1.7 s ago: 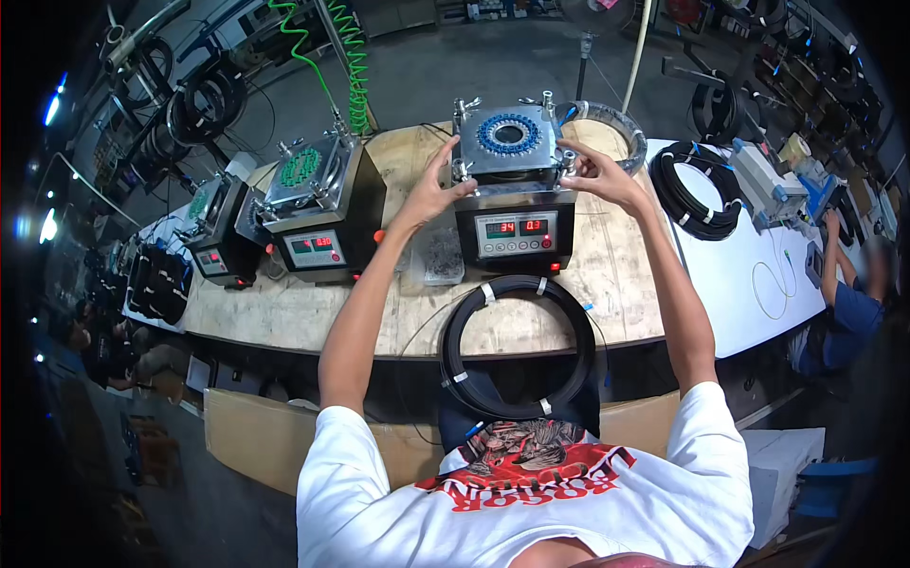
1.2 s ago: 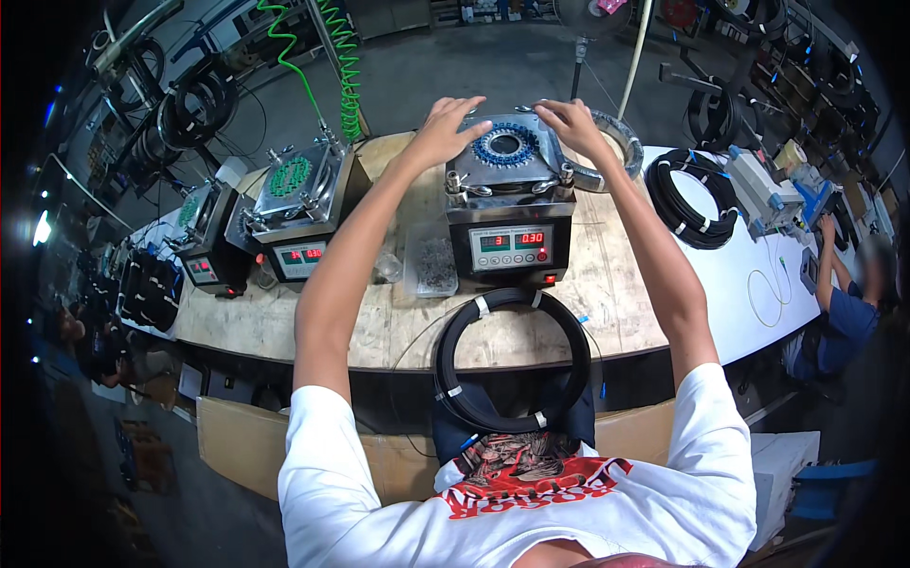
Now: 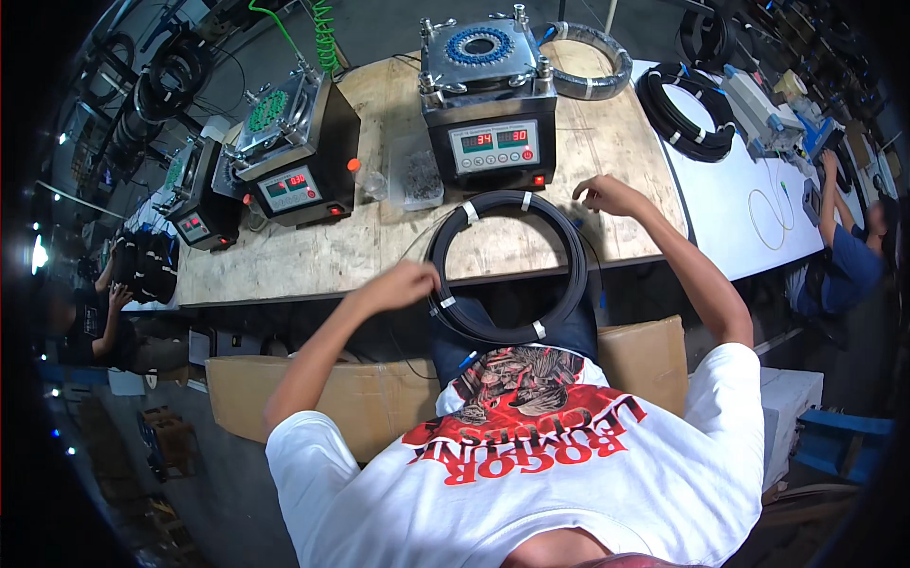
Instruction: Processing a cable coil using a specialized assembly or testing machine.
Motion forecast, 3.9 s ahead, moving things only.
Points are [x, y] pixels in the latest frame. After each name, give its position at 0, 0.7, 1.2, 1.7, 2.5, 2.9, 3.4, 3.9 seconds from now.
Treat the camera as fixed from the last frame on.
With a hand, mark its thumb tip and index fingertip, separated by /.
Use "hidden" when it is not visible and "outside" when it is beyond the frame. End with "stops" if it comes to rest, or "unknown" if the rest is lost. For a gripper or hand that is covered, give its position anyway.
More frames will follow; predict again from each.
black cable coil with white tape and blue connectors: [506, 267] [506, 268] [500, 289] [492, 261] [488, 253] stops
left hand: [433, 287]/[437, 286] [459, 367]/[459, 358] [474, 265]/[486, 250] [494, 236]/[506, 225] [490, 229]/[503, 227] [500, 231]/[510, 225] [504, 231]/[508, 221] [505, 232]/[505, 231]
right hand: [588, 205]/[577, 200] [587, 211]/[586, 203] [550, 188]/[542, 176] [532, 214]/[529, 189] [527, 217]/[520, 189] [530, 209]/[524, 185] [521, 214]/[513, 193] [518, 217]/[520, 209]

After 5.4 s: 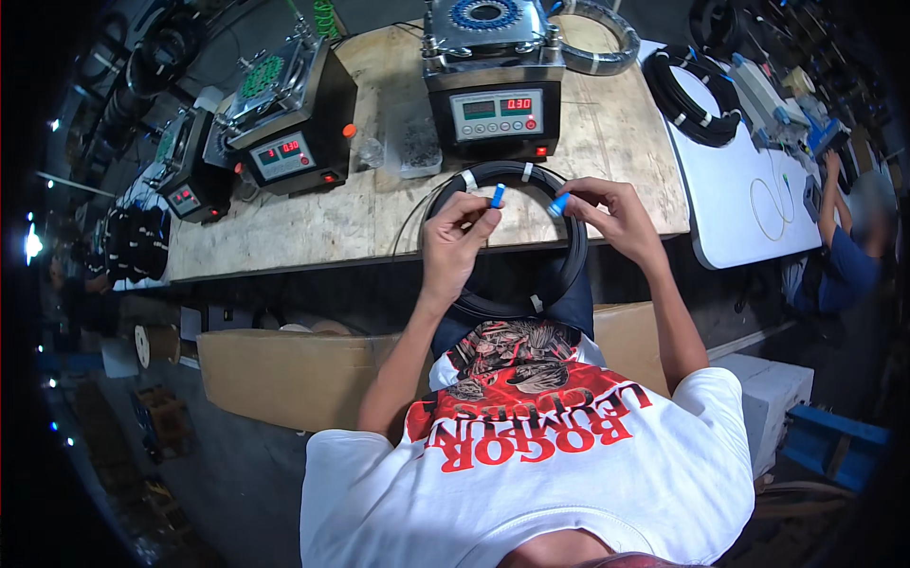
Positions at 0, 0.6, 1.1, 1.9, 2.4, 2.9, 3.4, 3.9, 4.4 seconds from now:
black cable coil with white tape and blue connectors: [506, 240] [495, 235] [492, 233] [490, 230] [494, 229] [498, 226] [490, 237] stops
left hand: [498, 215]/[499, 207] [504, 187]/[507, 185] [498, 190]/[502, 184] [511, 186]/[515, 178] [520, 182]/[521, 179] [529, 181]/[525, 175] [424, 147]/[423, 142] [426, 156]/[433, 145] [417, 162]/[417, 154]
right hand: [569, 210]/[560, 200] [516, 197]/[512, 198] [503, 209]/[505, 208] [514, 187]/[512, 169] [527, 185]/[517, 164] [537, 190]/[528, 176] [552, 178]/[542, 169] [575, 171]/[567, 165] [563, 172]/[555, 164]

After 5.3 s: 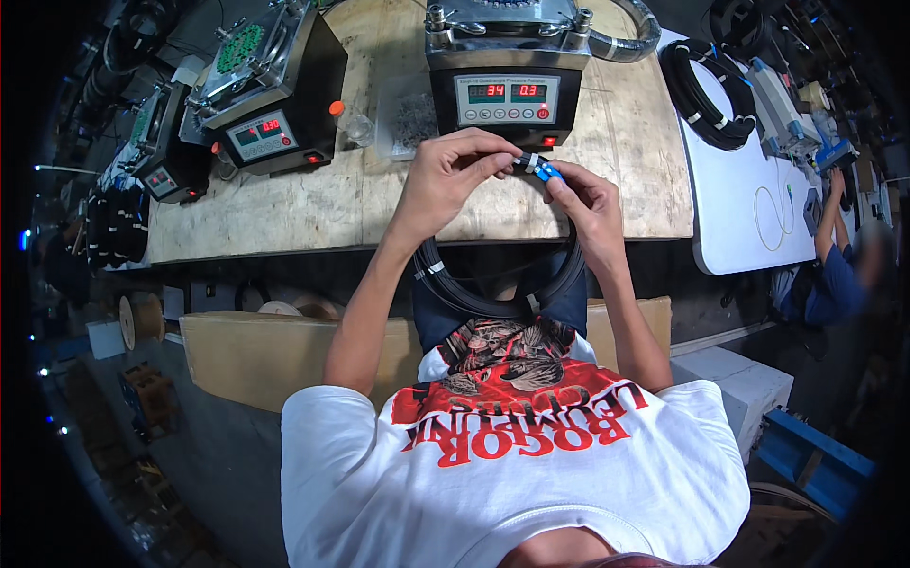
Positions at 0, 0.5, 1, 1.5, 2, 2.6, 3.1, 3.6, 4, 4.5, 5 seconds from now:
tiny clear dust cap: [516, 160] [530, 168] [533, 170] [534, 173] hidden hidden hidden hidden hidden hidden hidden
tiny clear dust cap: hidden hidden hidden hidden hidden hidden hidden [424, 109] [496, 128] [531, 155] [531, 159]
left hand: [506, 160]/[515, 154] [518, 169]/[529, 162] [520, 171]/[530, 164] [524, 178]/[531, 170] [430, 134]/[433, 123] [415, 144]/[418, 134] [422, 140]/[424, 128] [421, 116]/[421, 111] [487, 129]/[491, 120] [521, 158]/[523, 146] [525, 165]/[526, 153]
right hand: [549, 182]/[541, 168] [547, 183]/[539, 169] [546, 185]/[539, 171] [543, 190]/[537, 174] [560, 177]/[554, 163] [577, 175]/[568, 163] [576, 174]/[567, 162] [572, 174]/[564, 163] [557, 177]/[547, 164] [545, 179]/[541, 165] [545, 179]/[540, 167]

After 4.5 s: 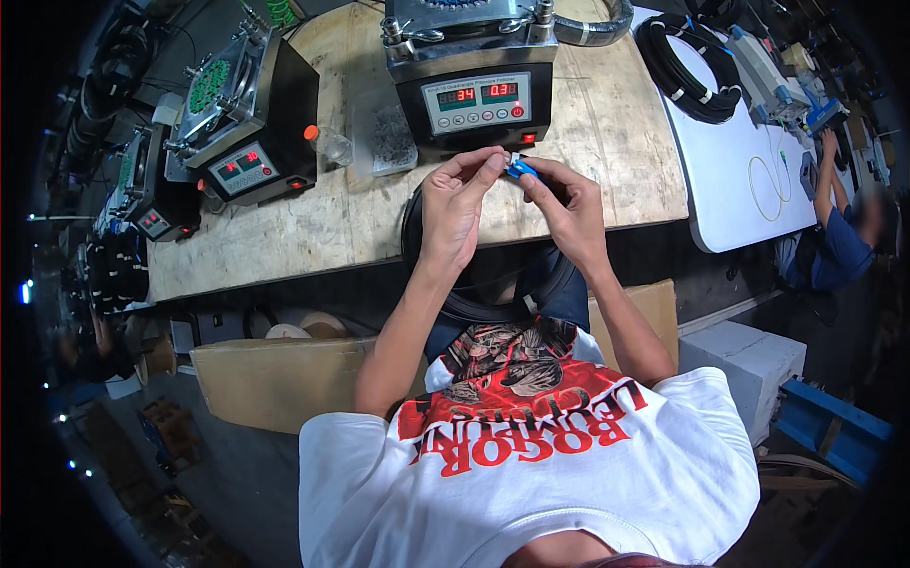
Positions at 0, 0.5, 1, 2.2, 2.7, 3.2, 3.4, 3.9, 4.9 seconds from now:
black cable coil with white tape and blue connectors: [486, 240] [486, 240] [487, 241] [491, 236] [492, 235] [491, 232] [489, 235] [490, 231] [713, 93]
left hand: [496, 162]/[498, 149] [502, 168]/[502, 156] [503, 173]/[505, 152] [459, 293]/[461, 285] [462, 289]/[448, 271] [460, 279]/[411, 250] [456, 281]/[431, 262] [456, 288]/[427, 259] [613, 109]/[584, 58]
right hand: [524, 180]/[519, 165] [524, 180]/[518, 168] [520, 177]/[514, 161] [530, 238]/[528, 223] [575, 195]/[577, 175] [576, 187]/[574, 187] [557, 195]/[562, 195] [540, 207]/[553, 179] [775, 162]/[799, 165]

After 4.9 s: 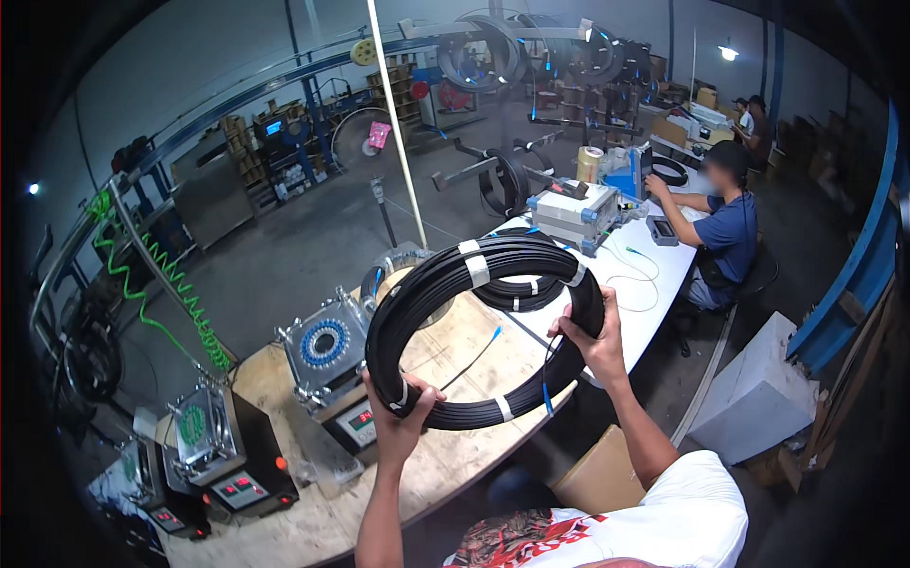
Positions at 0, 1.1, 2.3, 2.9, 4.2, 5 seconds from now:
black cable coil with white tape and blue connectors: [483, 331] [573, 112] [522, 70] [517, 68] hidden hidden
left hand: [433, 391]/[401, 373] [536, 130]/[515, 110] [516, 81]/[488, 74] [506, 85]/[481, 72] [433, 150]/[425, 126] [242, 477]/[238, 459]
right hand: [560, 320]/[582, 297] [624, 115]/[631, 102] [555, 68]/[563, 58] [543, 70]/[553, 63] [515, 103]/[512, 90] [294, 379]/[288, 382]

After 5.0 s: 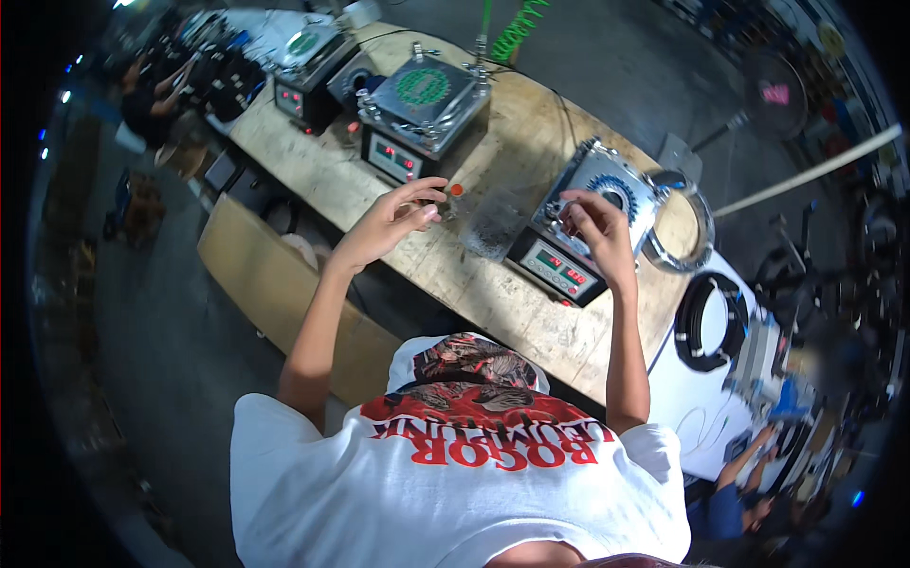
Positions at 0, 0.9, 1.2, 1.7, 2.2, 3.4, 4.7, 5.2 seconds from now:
black cable coil with white tape and blue connectors: hidden [210, 78] [210, 78] [210, 78] [220, 83] [253, 63] [297, 83] [266, 85]
left hand: [433, 211]/[443, 183] [234, 112]/[248, 103] [215, 107]/[228, 99] [189, 81]/[195, 80] [204, 103]/[205, 111] [223, 57]/[230, 56] [284, 24]/[292, 17] outside
right hand: [571, 209]/[562, 199] [288, 117]/[284, 114] [267, 106]/[263, 104] [234, 90]/[234, 87] [213, 79]/[234, 77] [264, 38]/[279, 30] outside outside

